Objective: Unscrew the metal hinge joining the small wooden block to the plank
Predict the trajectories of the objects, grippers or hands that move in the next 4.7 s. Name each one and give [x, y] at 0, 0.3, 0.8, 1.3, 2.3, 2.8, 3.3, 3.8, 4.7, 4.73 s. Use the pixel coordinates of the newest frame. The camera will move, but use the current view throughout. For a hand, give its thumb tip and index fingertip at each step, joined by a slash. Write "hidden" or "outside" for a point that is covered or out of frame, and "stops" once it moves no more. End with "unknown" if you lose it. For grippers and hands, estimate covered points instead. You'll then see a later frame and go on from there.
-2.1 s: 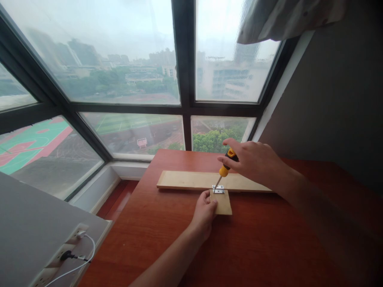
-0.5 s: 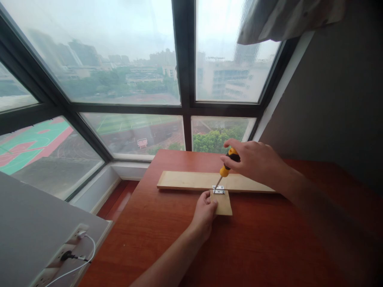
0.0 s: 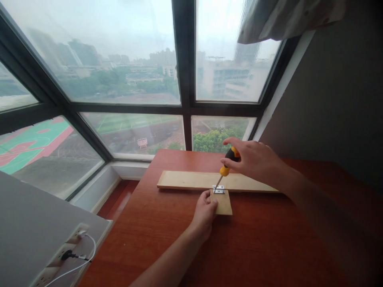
yellow and black screwdriver: [226, 168] [227, 162] [243, 175] [261, 199] [246, 188] [248, 188] [249, 189] [260, 194] [229, 187] [232, 188]
long metal screw: [214, 191] [214, 191] [214, 191] [214, 190] [213, 190] [213, 191] [214, 191] [214, 191] [221, 187] [225, 188]
right hand: [224, 159]/[225, 145] [229, 155]/[228, 142] [229, 159]/[226, 159] [212, 186]/[219, 189] [218, 194]/[215, 190] [213, 188]/[218, 189] [218, 192]/[216, 191] [216, 188]/[219, 190] [229, 188]/[226, 191] [232, 189]/[229, 191]

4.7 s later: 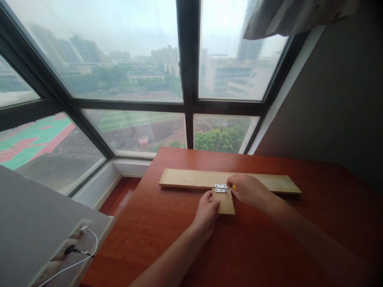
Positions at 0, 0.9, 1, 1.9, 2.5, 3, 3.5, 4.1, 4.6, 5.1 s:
yellow and black screwdriver: [235, 187] [264, 209] [275, 194] [248, 174] [246, 172] [244, 172] [238, 170] [242, 173] [241, 175] [241, 176]
long metal screw: [227, 187] [251, 209] stops
right hand: [234, 188]/[231, 190] [257, 211]/[259, 213] [266, 197]/[261, 192] [252, 159]/[251, 155] [250, 158]/[249, 152] [244, 160]/[243, 152] [234, 165]/[234, 152] [241, 169]/[240, 155] [242, 171]/[240, 158] [242, 170]/[238, 159]

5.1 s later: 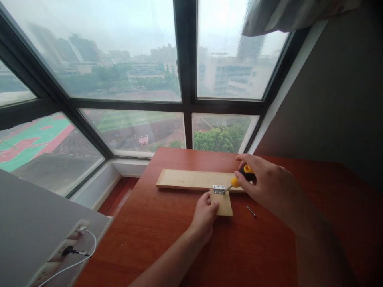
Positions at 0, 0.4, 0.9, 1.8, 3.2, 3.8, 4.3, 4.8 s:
right hand: [240, 171]/[236, 160] [242, 173]/[235, 160] [241, 173]/[234, 161] [237, 171]/[238, 158] [240, 165]/[249, 159] [238, 175]/[236, 154] [241, 172]/[239, 156] [239, 171]/[243, 158]

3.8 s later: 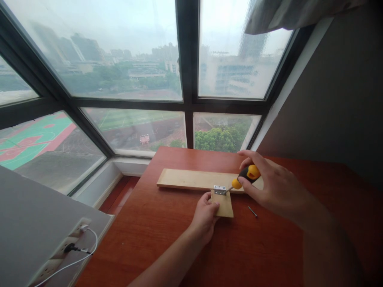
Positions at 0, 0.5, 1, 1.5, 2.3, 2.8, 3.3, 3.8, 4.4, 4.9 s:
right hand: [240, 175]/[238, 154] [243, 173]/[241, 156] [241, 171]/[245, 158] [242, 170]/[245, 158] [246, 175]/[242, 157] [246, 172]/[242, 158] [246, 178]/[241, 167] [245, 171]/[249, 159] [242, 173]/[245, 159] [241, 170]/[245, 159]

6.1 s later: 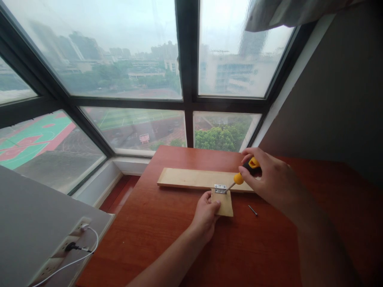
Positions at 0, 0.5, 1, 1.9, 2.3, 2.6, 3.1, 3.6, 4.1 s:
right hand: [243, 167]/[242, 155] [241, 167]/[241, 160] [238, 169]/[245, 163] [239, 170]/[244, 162] [242, 175]/[239, 160] [243, 171]/[241, 159] [243, 171]/[241, 160] [244, 172]/[242, 162] [243, 171]/[245, 164]

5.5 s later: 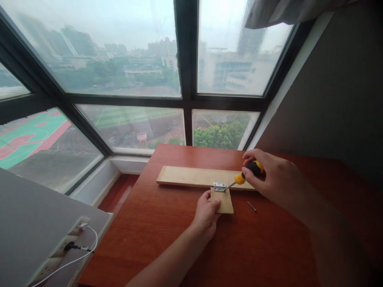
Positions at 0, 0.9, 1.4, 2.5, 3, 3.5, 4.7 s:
right hand: [246, 169]/[244, 161] [240, 169]/[236, 161] [238, 180]/[232, 165] [249, 180]/[233, 165] [251, 181]/[234, 166] [253, 181]/[236, 166] [248, 177]/[237, 165]

